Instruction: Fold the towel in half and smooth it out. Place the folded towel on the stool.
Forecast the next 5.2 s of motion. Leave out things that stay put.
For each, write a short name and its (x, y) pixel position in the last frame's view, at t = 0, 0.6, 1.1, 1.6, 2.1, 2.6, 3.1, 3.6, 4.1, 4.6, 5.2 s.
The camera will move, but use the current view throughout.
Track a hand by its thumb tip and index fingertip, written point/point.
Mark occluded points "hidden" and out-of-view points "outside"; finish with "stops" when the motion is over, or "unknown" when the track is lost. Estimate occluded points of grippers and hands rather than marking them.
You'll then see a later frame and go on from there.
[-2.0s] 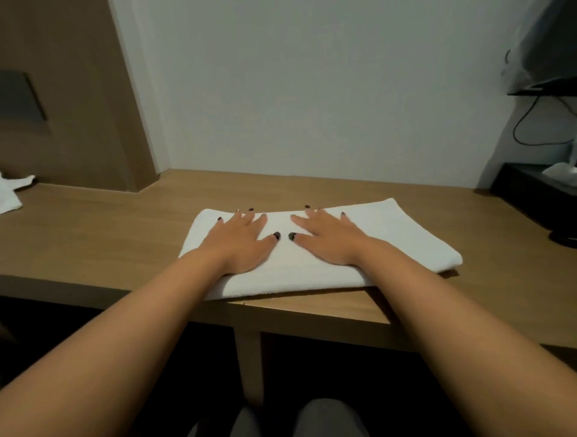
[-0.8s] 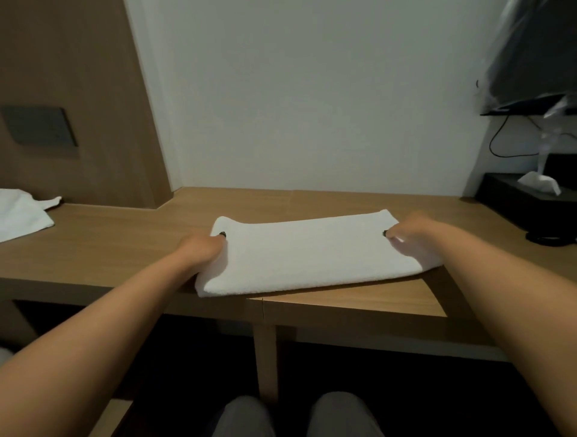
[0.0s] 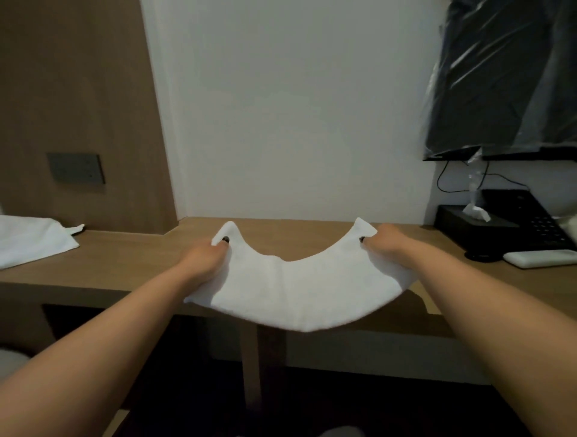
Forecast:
folded white towel: (298, 291) (292, 262) (266, 211) (236, 147) (187, 106) outside outside hidden hidden hidden hidden
left hand: (223, 239)/(222, 246) (219, 211)/(223, 228) (213, 181)/(213, 195) (179, 138)/(183, 151) (117, 92)/(117, 113) outside unknown
right hand: (360, 239)/(368, 243) (355, 211)/(366, 217) (318, 189)/(326, 195) (298, 142)/(307, 151) (240, 115)/(245, 115) (72, 97)/(78, 97) outside unknown

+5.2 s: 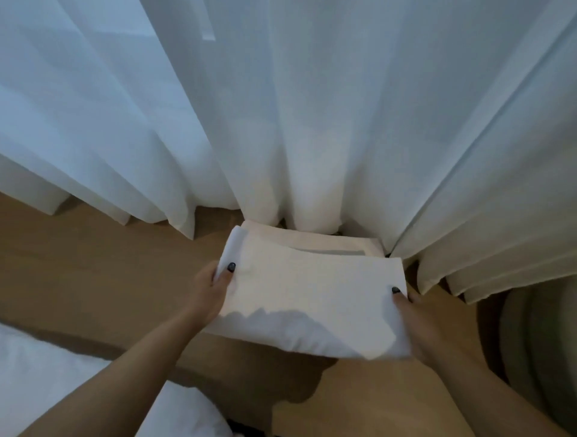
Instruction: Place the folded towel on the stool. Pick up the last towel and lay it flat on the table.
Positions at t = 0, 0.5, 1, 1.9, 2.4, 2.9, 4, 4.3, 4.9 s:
folded white towel: (311, 299) (309, 280) (310, 278) (303, 278) (303, 278) (303, 278) (303, 278) hidden hidden
left hand: (231, 265)/(231, 279) (238, 254)/(234, 265) (243, 252)/(229, 242) (283, 273)/(273, 247) (301, 276)/(287, 248) (414, 274)/(385, 220) unknown
right hand: (390, 288)/(386, 292) (377, 279)/(381, 287) (375, 284)/(392, 281) (331, 279)/(349, 254) (343, 277)/(365, 254) (483, 289)/(484, 254) unknown

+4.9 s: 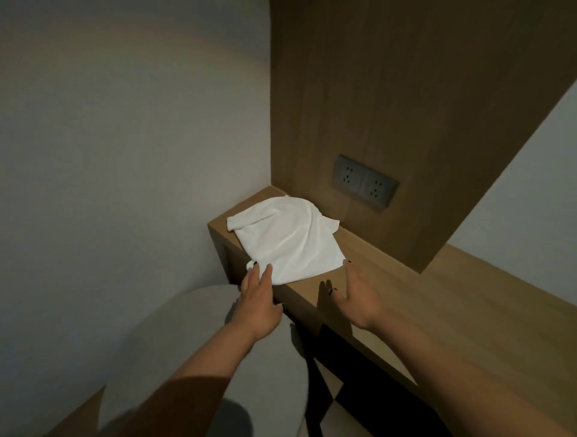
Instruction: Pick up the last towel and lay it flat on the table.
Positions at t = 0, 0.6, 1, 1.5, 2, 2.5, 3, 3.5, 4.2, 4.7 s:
white towel with label: (287, 238) (290, 234) (291, 229) (316, 217) (480, 248) outside outside outside outside outside
left hand: (283, 299)/(266, 259) (312, 278)/(300, 260) (313, 272)/(300, 257) (334, 243)/(329, 236) (387, 250)/(387, 242) (508, 249)/(523, 244) outside outside outside outside
right hand: (329, 289)/(339, 257) (337, 253)/(344, 252) (328, 240)/(327, 243) (376, 195)/(371, 187) outside outside outside outside outside outside

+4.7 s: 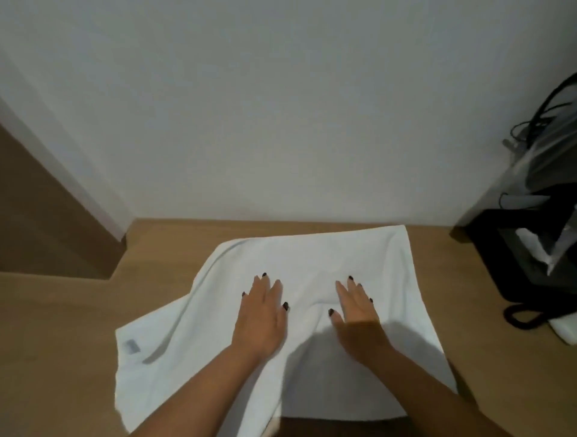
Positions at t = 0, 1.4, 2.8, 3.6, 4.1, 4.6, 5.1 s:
white towel with label: (298, 324) (309, 382) (312, 389) (277, 410) (236, 426) (264, 401) (254, 421)
left hand: (283, 300)/(275, 277) (284, 373)/(278, 364) (177, 388)/(153, 357) outside outside outside outside
right hand: (332, 310)/(335, 287) (347, 375)/(354, 336) (297, 359)/(306, 319) (105, 418)/(120, 382) (122, 304)/(127, 290) (132, 399)/(145, 347) (117, 343)/(128, 351)

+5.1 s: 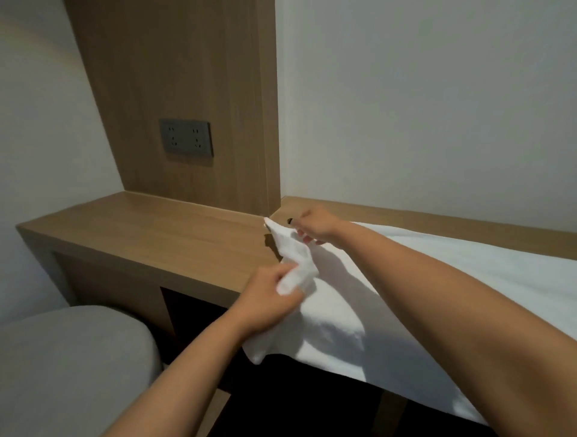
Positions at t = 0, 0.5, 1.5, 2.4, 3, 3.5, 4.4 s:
white towel with label: (424, 311) (404, 308) (476, 329) (433, 287) (441, 279) (451, 275) (479, 301)
left hand: (301, 289)/(305, 287) (342, 306)/(327, 288) (400, 300)/(396, 269) (344, 201)/(344, 187) (380, 275)/(385, 252) (339, 251)/(353, 228) (401, 365)/(406, 380)
right hand: (294, 223)/(298, 234) (322, 217)/(322, 219) (532, 291)/(525, 294) (509, 209)/(509, 210) (549, 275)/(551, 297) outside (407, 332)/(397, 322)

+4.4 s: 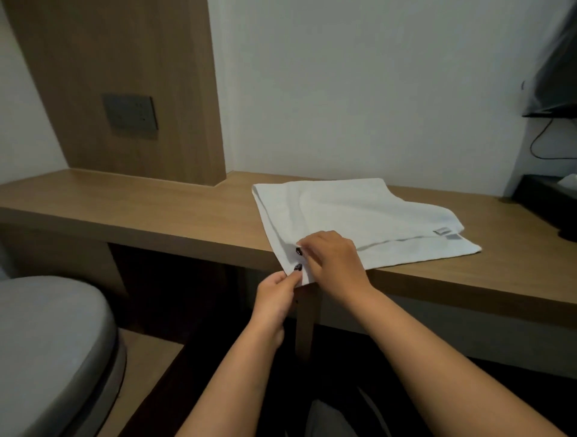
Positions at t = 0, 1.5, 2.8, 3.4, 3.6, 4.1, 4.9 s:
white towel with label: (352, 221) (350, 233) (358, 226) (377, 152) (384, 174) (364, 216) (353, 262)
left hand: (300, 273)/(303, 283) (289, 268)/(287, 275) (287, 234)/(279, 229) (259, 66)/(258, 39) (258, 12)/(252, 11) (257, 66)/(248, 51) (252, 154)/(273, 146)
right hand: (303, 248)/(299, 243) (446, 211)/(452, 222) (487, 226)/(482, 217) (555, 52)/(549, 28) outside (560, 115)/(563, 105) (495, 194)/(475, 182)

